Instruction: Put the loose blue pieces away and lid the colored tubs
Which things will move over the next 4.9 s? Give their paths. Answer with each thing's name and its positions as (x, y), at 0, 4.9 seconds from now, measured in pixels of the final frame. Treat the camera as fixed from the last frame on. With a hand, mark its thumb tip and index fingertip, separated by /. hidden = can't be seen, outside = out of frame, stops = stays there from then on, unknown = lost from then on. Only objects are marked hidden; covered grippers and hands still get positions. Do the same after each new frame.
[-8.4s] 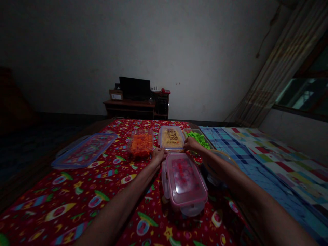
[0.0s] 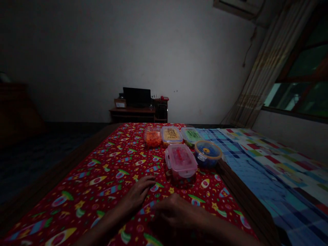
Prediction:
right hand: (161, 217)/(154, 221) (215, 154)/(216, 155)

